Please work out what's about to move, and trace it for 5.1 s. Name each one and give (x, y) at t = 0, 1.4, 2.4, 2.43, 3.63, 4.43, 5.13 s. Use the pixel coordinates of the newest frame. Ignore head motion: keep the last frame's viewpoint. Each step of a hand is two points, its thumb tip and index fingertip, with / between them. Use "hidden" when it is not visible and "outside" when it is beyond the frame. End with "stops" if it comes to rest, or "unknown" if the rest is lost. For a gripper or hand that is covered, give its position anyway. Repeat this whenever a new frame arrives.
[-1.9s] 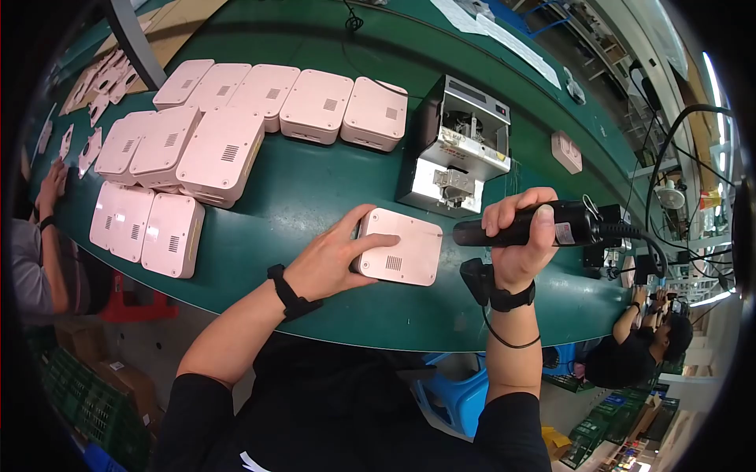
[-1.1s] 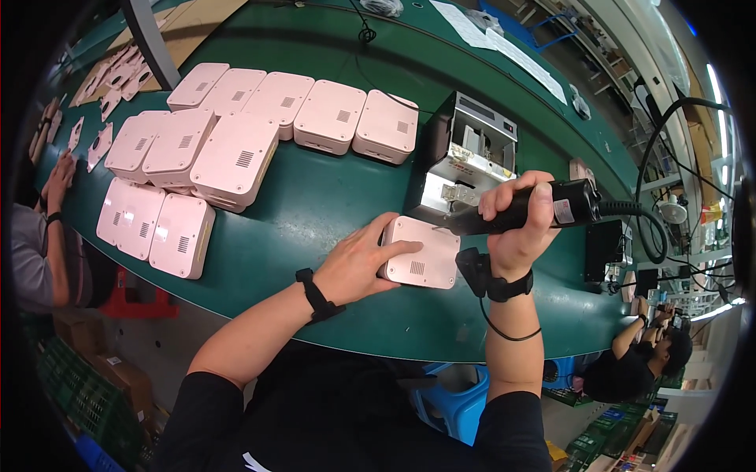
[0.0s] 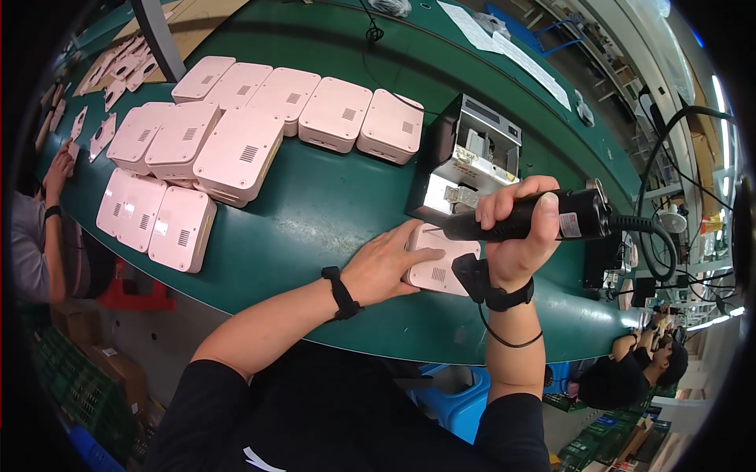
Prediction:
black electric screwdriver: (528, 217) (523, 227) (558, 265) (558, 269) (542, 274) (510, 292) (538, 266)
pink plastic device housing: (442, 258) (443, 250) (420, 247) (420, 247) (417, 246) (416, 247) (425, 254)
left hand: (415, 288)/(442, 254) (414, 286)/(444, 257) (392, 274)/(413, 241) (392, 274)/(414, 241) (394, 274)/(415, 240) (394, 275)/(414, 241) (407, 278)/(426, 245)
right hand: (557, 195)/(529, 187) (566, 219)/(522, 201) (597, 243)/(565, 229) (594, 249)/(563, 234) (590, 263)/(548, 240) (536, 301)/(505, 265) (593, 252)/(552, 226)

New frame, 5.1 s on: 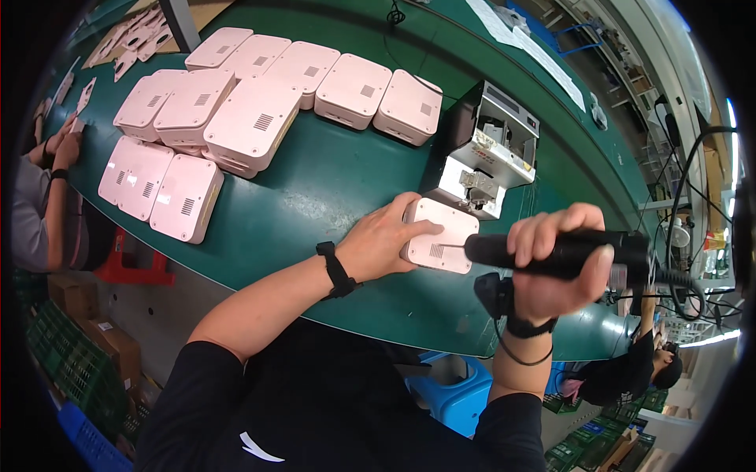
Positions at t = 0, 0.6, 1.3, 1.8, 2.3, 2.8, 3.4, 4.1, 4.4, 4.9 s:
black electric screwdriver: (558, 255) (499, 274) (607, 375) (588, 360) (585, 357) (564, 387) (561, 353) (541, 402) (512, 416) (539, 410)
pink plastic device housing: (441, 236) (443, 232) (479, 266) (610, 226) stops
left hand: (416, 262)/(439, 229) (420, 266)/(442, 231) (480, 251)/(474, 272) (403, 311)/(416, 288) (399, 318)/(401, 314) (409, 305)/(409, 300) (400, 333)/(419, 323) (380, 337)/(407, 326) (363, 341)/(385, 336) (480, 187)/(492, 176)
right hand: (612, 245)/(573, 217) (508, 291)/(491, 245) (651, 403)/(643, 366) (632, 380)/(618, 345) (614, 371)/(598, 337) (600, 392)/(589, 369) (568, 346)/(562, 336) (562, 400)/(554, 385) (532, 418)/(523, 402) (555, 410)/(547, 394)

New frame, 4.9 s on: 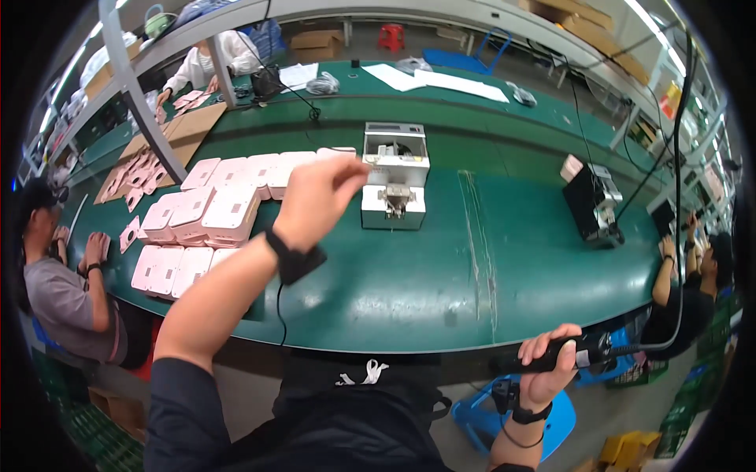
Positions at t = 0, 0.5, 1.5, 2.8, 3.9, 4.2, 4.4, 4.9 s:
black electric screwdriver: (555, 355) (562, 313) (450, 201) (423, 177) (395, 168) (428, 149) (419, 153) (400, 164)
pink plastic device housing: (224, 260) (224, 260) (356, 258) (359, 247) (357, 246) (379, 248) (388, 245) (388, 243)
left hand: (362, 186)/(366, 175) (297, 252)/(284, 219) (348, 302)/(363, 255) (349, 291)/(363, 245) (353, 290)/(366, 244) (374, 288)/(389, 243) (383, 285)/(398, 239) (384, 285)/(397, 238)
right hand: (573, 344)/(558, 336) (589, 299)/(571, 287) (451, 177)/(452, 179) (418, 164)/(417, 167) (389, 152)/(386, 158) (434, 117)/(426, 124) (418, 126)/(410, 133) (405, 140)/(397, 146)

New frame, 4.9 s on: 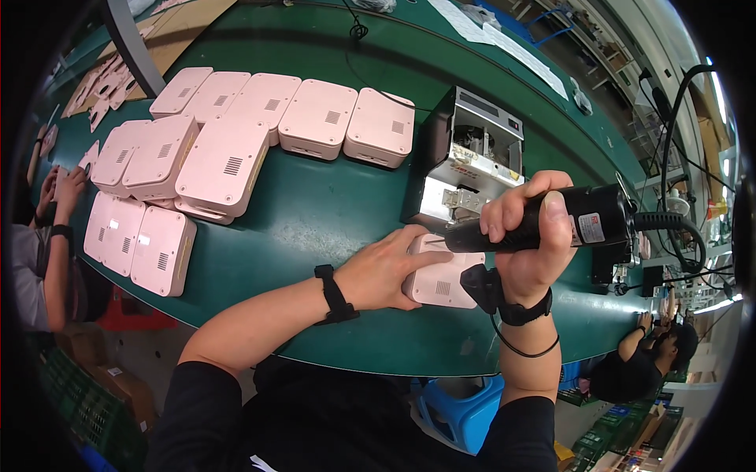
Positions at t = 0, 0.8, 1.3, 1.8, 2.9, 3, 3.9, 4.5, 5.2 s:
black electric screwdriver: (537, 223) (570, 198) (573, 217) (547, 227) (576, 264) (575, 287) (568, 212) (539, 300) (565, 209)
pink plastic device housing: (445, 271) (446, 273) (441, 271) (441, 271) (429, 261) stops
left hand: (413, 300)/(449, 255) (414, 300)/(449, 257) (415, 300)/(449, 256) (418, 300)/(448, 258) (400, 292)/(433, 247) stops
right hand: (564, 199)/(537, 187) (603, 168)/(574, 160) (607, 185)/(574, 171) (584, 197)/(551, 186) (614, 239)/(585, 225) (609, 267)/(587, 251) (605, 189)/(574, 174) (577, 294)/(547, 272) (608, 188)/(576, 172)

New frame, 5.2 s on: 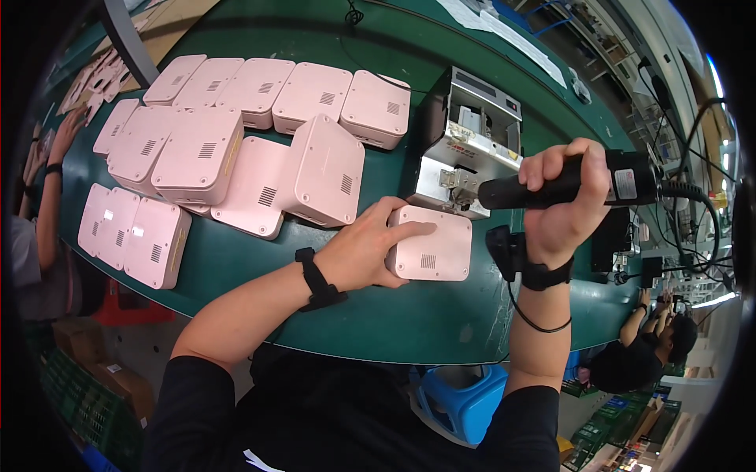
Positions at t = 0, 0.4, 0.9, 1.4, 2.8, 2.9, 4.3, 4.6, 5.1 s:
black electric screwdriver: (568, 185) (545, 280) (498, 290) (613, 372) (575, 205) (578, 215) (560, 208) (548, 209) (571, 181)
pink plastic device housing: (430, 244) (428, 239) (425, 240) (459, 320) (603, 192) stops
pink plastic device housing: (323, 170) (323, 170) (323, 170) (323, 170) (420, 260) (421, 258) (425, 251) (427, 252) (438, 252)
left hand: (400, 277)/(434, 230) (403, 273)/(435, 226) (399, 276)/(434, 226) (445, 309)/(444, 304) (392, 294)/(422, 255) (394, 287)/(424, 249) (397, 283)/(430, 244) (399, 283)/(431, 243) (410, 282)/(441, 245)
right hand: (612, 165)/(579, 148) (600, 288)/(563, 237) (511, 305)/(496, 256) (662, 414)/(655, 368) (604, 172)/(577, 165) (607, 182)/(580, 175) (583, 177)/(558, 172) (569, 183)/(547, 180) (600, 153)/(573, 143)

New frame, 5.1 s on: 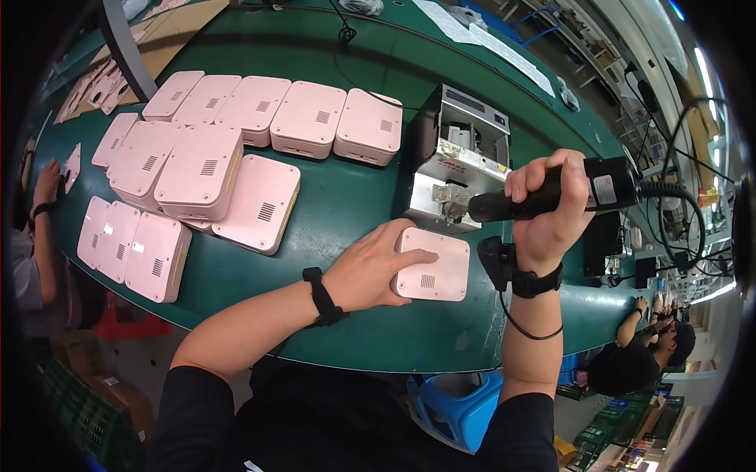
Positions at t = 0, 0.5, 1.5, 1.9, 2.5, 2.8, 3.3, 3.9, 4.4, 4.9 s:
black electric screwdriver: (555, 194) (520, 214) (565, 255) (551, 292) (565, 215) (549, 257) (534, 298) (524, 300) (566, 240) (534, 283)
left hand: (406, 296)/(435, 259) (406, 297)/(435, 258) (393, 290)/(421, 251) stops
right hand: (582, 166)/(557, 158) (540, 183)/(514, 177) (602, 229)/(570, 219) (578, 279)/(554, 266) (597, 185)/(568, 172) (599, 235)/(561, 222) (578, 297)/(543, 267) (557, 301)/(531, 274) (615, 225)/(580, 202) (592, 291)/(554, 238)

